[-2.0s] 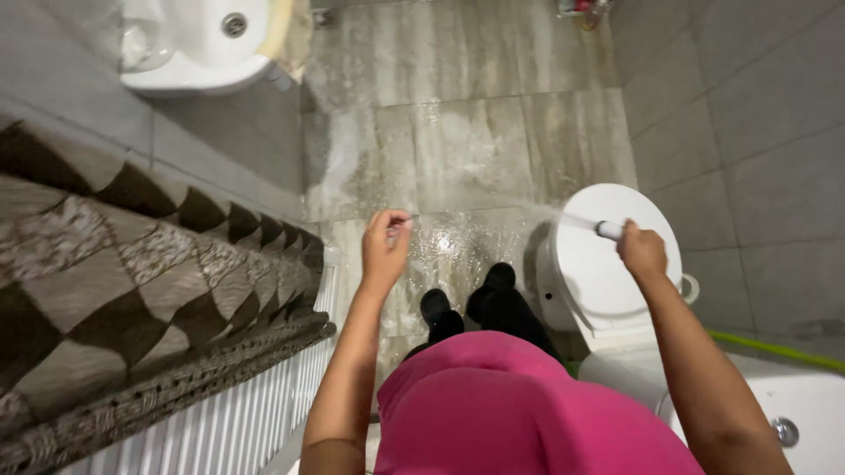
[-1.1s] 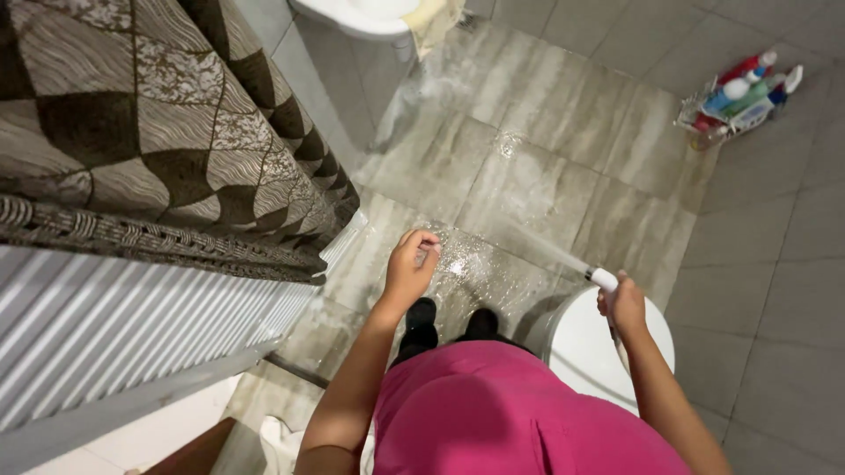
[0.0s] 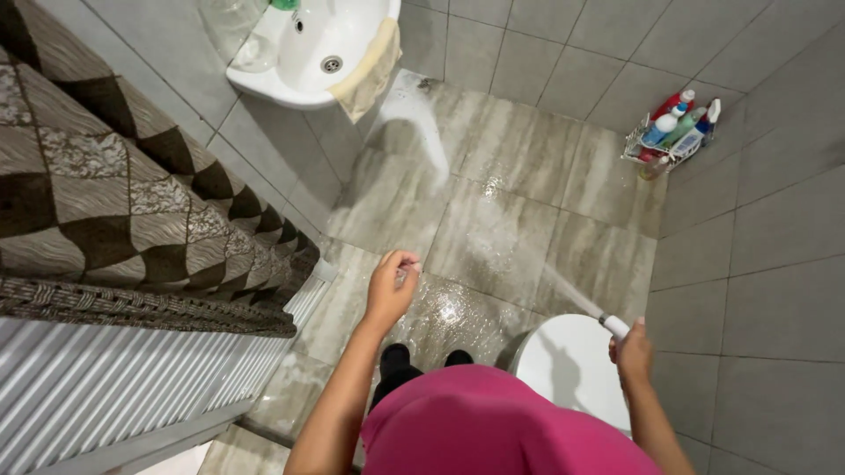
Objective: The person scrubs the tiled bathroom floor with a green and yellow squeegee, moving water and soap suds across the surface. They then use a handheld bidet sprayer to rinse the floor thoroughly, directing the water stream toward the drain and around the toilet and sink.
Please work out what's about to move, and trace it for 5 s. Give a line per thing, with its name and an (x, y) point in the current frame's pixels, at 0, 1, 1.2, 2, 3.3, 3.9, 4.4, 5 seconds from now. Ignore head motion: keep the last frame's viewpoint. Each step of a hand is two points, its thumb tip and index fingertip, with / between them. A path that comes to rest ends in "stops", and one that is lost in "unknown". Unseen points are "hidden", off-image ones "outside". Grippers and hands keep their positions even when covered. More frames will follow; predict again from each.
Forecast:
white handheld bidet sprayer: (617, 327) (621, 326) (636, 333) (681, 326) (720, 384) (674, 360) (581, 331) (596, 318)
left hand: (416, 267)/(414, 260) (409, 269)/(406, 264) (420, 265)/(417, 260) (491, 262)/(489, 254) (584, 302)/(585, 294) (523, 289)/(522, 281) (478, 269)/(477, 262) (440, 263)/(441, 257)
right hand: (645, 320)/(614, 339) (647, 317)/(614, 337) (657, 326)/(631, 351) (716, 327)/(673, 335) (758, 388)/(711, 388) (707, 360)/(665, 367) (601, 319)/(579, 346) (621, 311)/(590, 326)

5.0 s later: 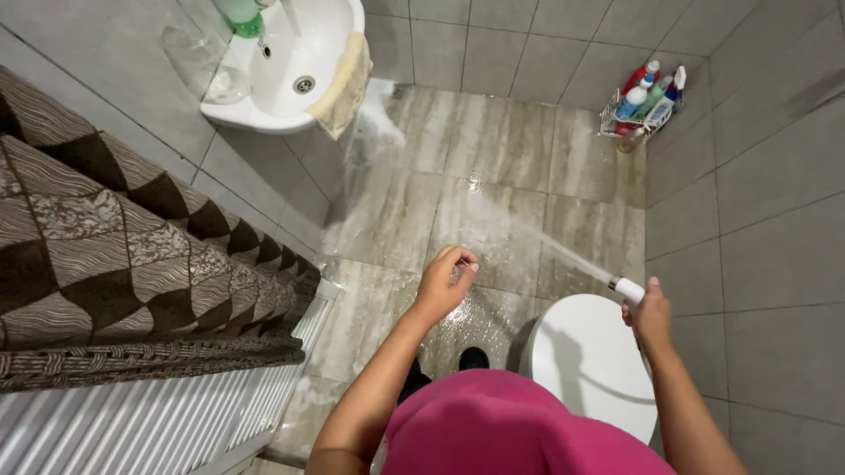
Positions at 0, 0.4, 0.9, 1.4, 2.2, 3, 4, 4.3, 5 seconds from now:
white handheld bidet sprayer: (630, 290) (652, 313) (684, 300) (671, 301) (618, 308) (619, 307) (637, 316) (628, 324) (650, 325)
left hand: (474, 267)/(472, 261) (463, 264)/(462, 256) (453, 264)/(451, 258) (456, 266)/(455, 259) (458, 265)/(457, 258) (460, 263)/(459, 257) (468, 264)/(467, 258) stops
right hand: (654, 278)/(626, 298) (674, 304)/(649, 333) (714, 297)/(678, 312) (702, 295)/(663, 310) (644, 296)/(618, 315) (641, 296)/(615, 318) (667, 307)/(631, 321) (655, 315)/(628, 337) (675, 320)/(646, 336)

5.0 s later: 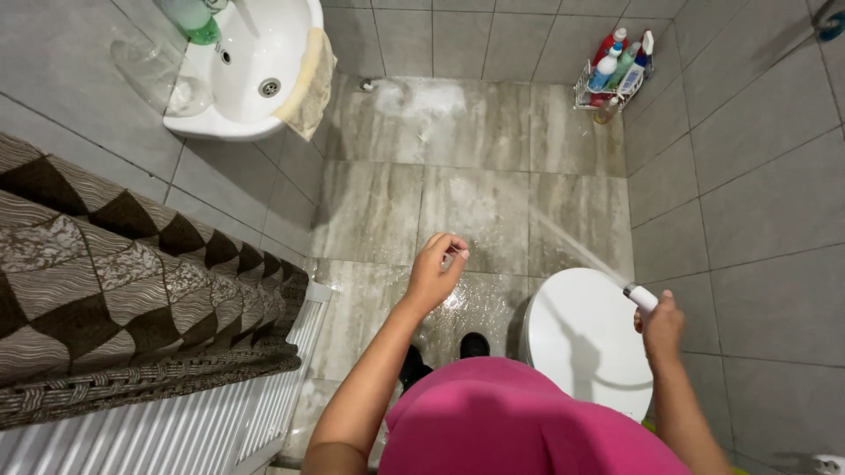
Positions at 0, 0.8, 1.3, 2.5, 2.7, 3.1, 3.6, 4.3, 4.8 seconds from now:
white handheld bidet sprayer: (644, 298) (678, 298) (656, 292) (620, 286) (623, 286) (625, 285) (646, 301) (666, 302) (663, 301)
right hand: (669, 292)/(641, 309) (708, 295)/(674, 310) (684, 286)/(653, 300) (643, 278)/(617, 296) (647, 277)/(621, 294) (650, 278)/(622, 295) (670, 298)/(646, 316) (693, 301)/(659, 313) (691, 297)/(657, 309)

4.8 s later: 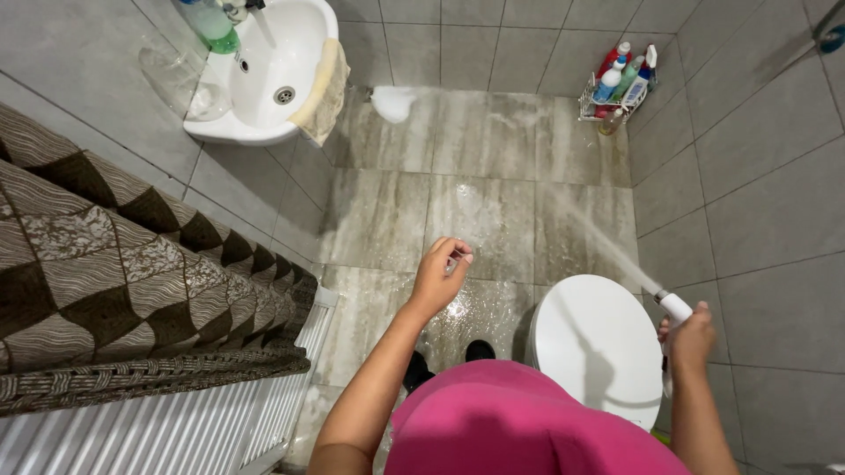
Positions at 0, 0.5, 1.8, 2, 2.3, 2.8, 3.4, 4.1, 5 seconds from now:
white handheld bidet sprayer: (675, 307) (638, 311) (629, 304) (642, 310) (637, 291) (630, 265) (703, 255) (767, 277) (695, 214)
left hand: (469, 258)/(466, 253) (470, 259)/(468, 254) (427, 253)/(425, 248) (408, 253)/(406, 248) (387, 254)/(386, 249) (419, 208)/(417, 204) (543, 126)/(543, 122) (724, 117)/(724, 114) (731, 238)/(696, 260)
right hand: (704, 304)/(668, 316) (663, 304)/(636, 318) (653, 301)/(625, 314) (666, 306)/(641, 324) (666, 292)/(636, 303) (654, 259)/(625, 272) (729, 256)/(693, 271) (775, 263)/(747, 287) (718, 193)/(716, 214)

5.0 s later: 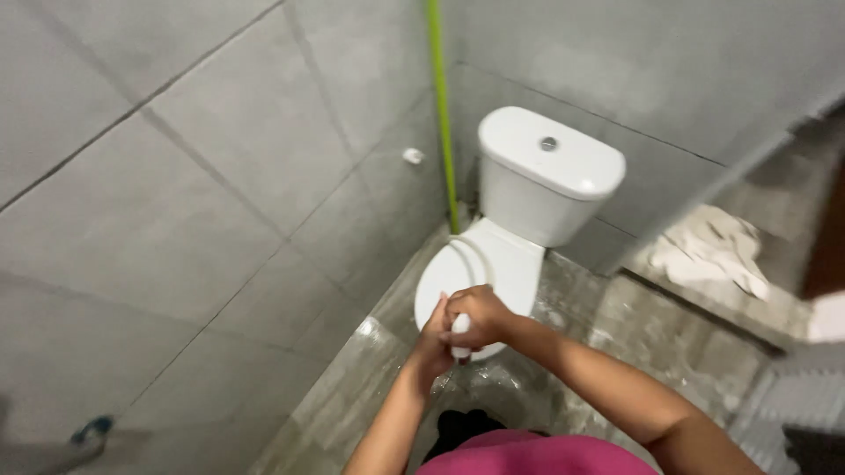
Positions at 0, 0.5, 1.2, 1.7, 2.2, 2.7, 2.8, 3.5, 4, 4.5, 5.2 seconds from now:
white handheld bidet sprayer: (461, 335) (530, 344) (604, 445) (579, 472) (558, 470) (552, 438) (553, 433) (558, 395) (606, 382) (570, 413) (578, 410)
left hand: (442, 296)/(475, 297) (522, 327)/(528, 326) (624, 422)/(604, 403) (596, 462)/(573, 453) (573, 462)/(554, 453) (570, 435)/(547, 417) (571, 431)/(549, 415) (576, 396)/(550, 374) (626, 379)/(591, 364) (586, 414)/(563, 397) (592, 410)/(569, 395)
right hand: (444, 342)/(453, 325) (520, 361)/(522, 351) (600, 456)/(616, 437) outside/(607, 463) outside outside/(573, 466) outside/(569, 470) outside outside outside outside

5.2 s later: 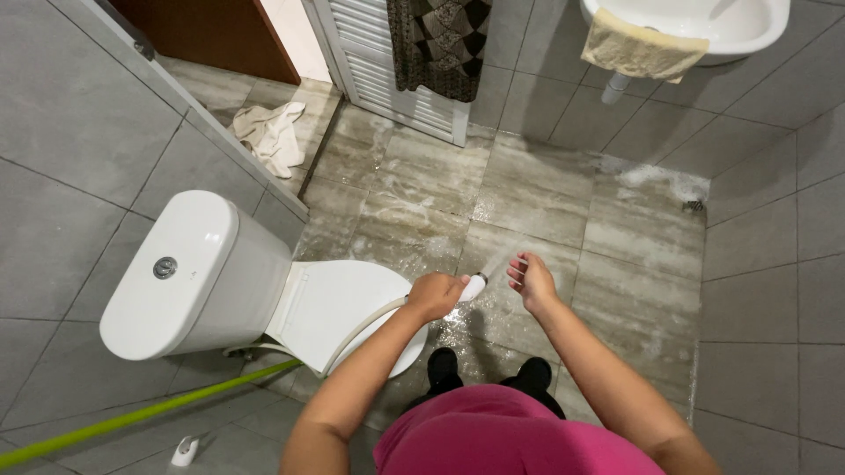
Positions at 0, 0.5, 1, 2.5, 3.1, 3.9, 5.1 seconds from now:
left hand: (467, 280)/(461, 294) (459, 286)/(450, 302) (459, 277)/(451, 296) (467, 263)/(457, 291) (473, 261)/(462, 291) (471, 262)/(460, 291) (471, 286)/(460, 311)
right hand: (526, 256)/(520, 256) (541, 258)/(535, 260) (537, 256)/(530, 257) (551, 248)/(537, 250) (552, 244)/(546, 244) (583, 256)/(577, 256) (576, 266)/(567, 266)

